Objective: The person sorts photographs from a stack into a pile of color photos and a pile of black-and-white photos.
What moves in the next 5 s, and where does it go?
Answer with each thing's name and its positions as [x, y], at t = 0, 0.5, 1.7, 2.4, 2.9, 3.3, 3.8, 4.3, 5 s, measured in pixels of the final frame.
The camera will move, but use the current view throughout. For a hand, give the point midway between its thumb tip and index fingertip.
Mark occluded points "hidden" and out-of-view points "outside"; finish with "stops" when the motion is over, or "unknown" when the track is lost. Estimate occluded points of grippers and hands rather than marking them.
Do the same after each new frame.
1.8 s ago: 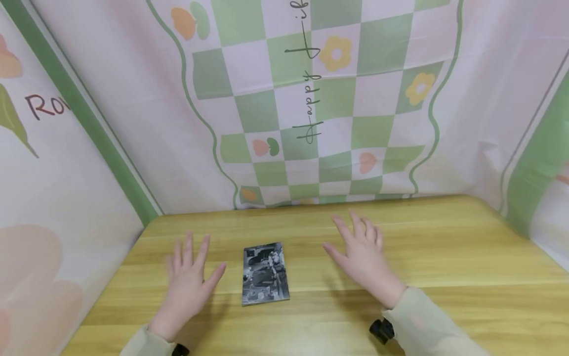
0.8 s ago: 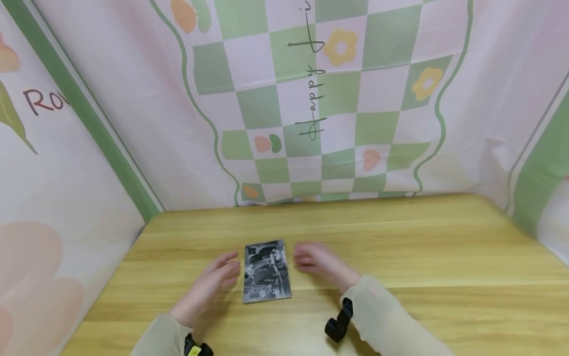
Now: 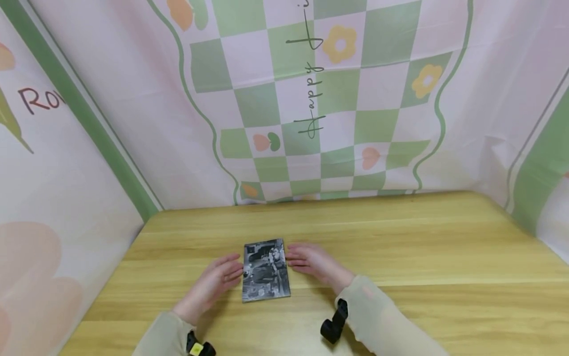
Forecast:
black-and-white street scene photo: [266, 269] [265, 264] [312, 259] [331, 262] stops
left hand: [249, 258] [250, 257] [300, 257] [318, 258] [316, 255] [314, 253] [308, 248] [289, 246] [261, 251]
right hand: [302, 249] [302, 248] [342, 247] [359, 252] [359, 251] [361, 249] [355, 240] [333, 240] [307, 250]

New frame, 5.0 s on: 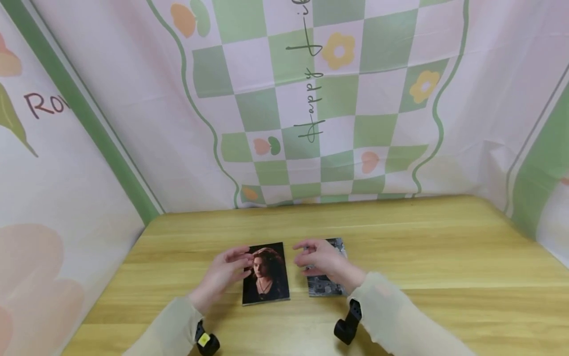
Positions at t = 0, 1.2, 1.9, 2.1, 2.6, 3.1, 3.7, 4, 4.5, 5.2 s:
color portrait photo of a red-haired woman: [266, 273] [266, 273] [266, 273] [266, 273] [266, 272] [265, 270] [269, 267] [274, 269] [296, 268] [335, 264]
left hand: [261, 254] [251, 265] [251, 264] [251, 263] [251, 263] [249, 262] [256, 265] [262, 267] [284, 265] [322, 260]
right hand: [307, 253] [297, 264] [297, 263] [297, 264] [297, 262] [297, 261] [299, 256] [305, 256] [327, 256] [362, 254]

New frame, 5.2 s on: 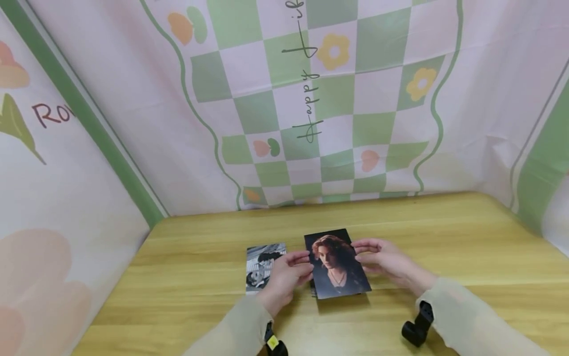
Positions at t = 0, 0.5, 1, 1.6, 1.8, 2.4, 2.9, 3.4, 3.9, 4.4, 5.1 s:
color portrait photo of a red-haired woman: [336, 263] [364, 261] [381, 262] [387, 261] stops
left hand: [323, 260] [350, 258] [366, 258] [371, 260] [371, 260] [371, 258] [369, 253] [353, 254] [324, 253] [296, 254] [268, 261]
right hand: [363, 253] [389, 252] unknown

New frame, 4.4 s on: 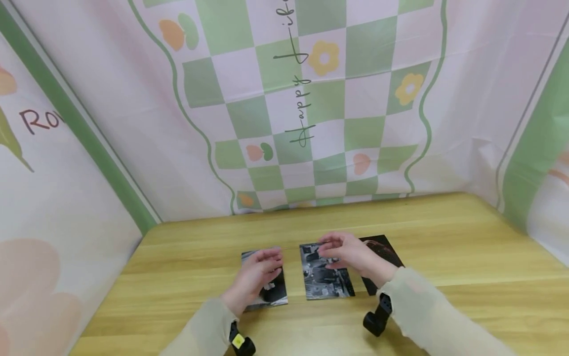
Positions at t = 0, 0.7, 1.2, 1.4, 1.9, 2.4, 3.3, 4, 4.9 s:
black-and-white photo of two people: [263, 278] [263, 278] [263, 278] [263, 278] [263, 278] [262, 278] [260, 277] [271, 274] [299, 273]
left hand: [291, 257] [262, 264] [251, 266] [249, 267] [250, 268] [248, 268] [250, 270] [259, 270] [287, 271]
right hand: [330, 247] [311, 255] [299, 267] [297, 268] [297, 270] [294, 271] [293, 269] [303, 264] [330, 263]

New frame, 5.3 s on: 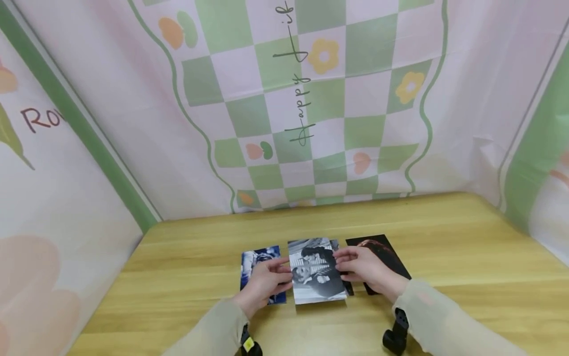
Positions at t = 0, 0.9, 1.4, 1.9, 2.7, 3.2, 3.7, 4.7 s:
left hand: [303, 267] [316, 265] [314, 264] [312, 262] [287, 261] [263, 261] [252, 267] [250, 276]
right hand: [346, 261] [356, 261] [356, 262] [352, 260] [332, 253] [318, 252] [308, 259] [296, 276]

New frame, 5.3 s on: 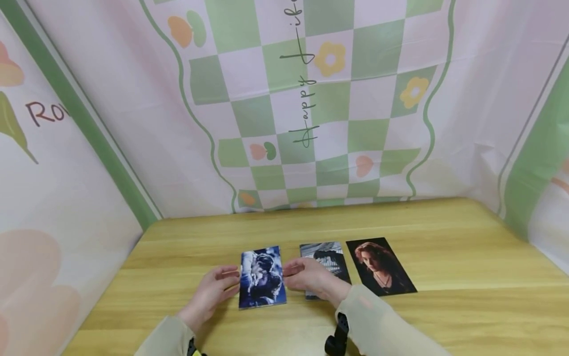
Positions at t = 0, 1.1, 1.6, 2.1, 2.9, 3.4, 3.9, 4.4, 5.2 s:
blue-toned color photo: [262, 277] [262, 276] [262, 276] [262, 276] [261, 277] [259, 275] [267, 274] [271, 274] [294, 274]
left hand: [249, 275] [249, 275] [248, 275] [249, 274] [249, 274] [247, 273] [255, 273] [258, 273] [283, 273]
right hand: [295, 277] [296, 275] [295, 274] [295, 272] [294, 270] [295, 266] [300, 265] [304, 263] [326, 260]

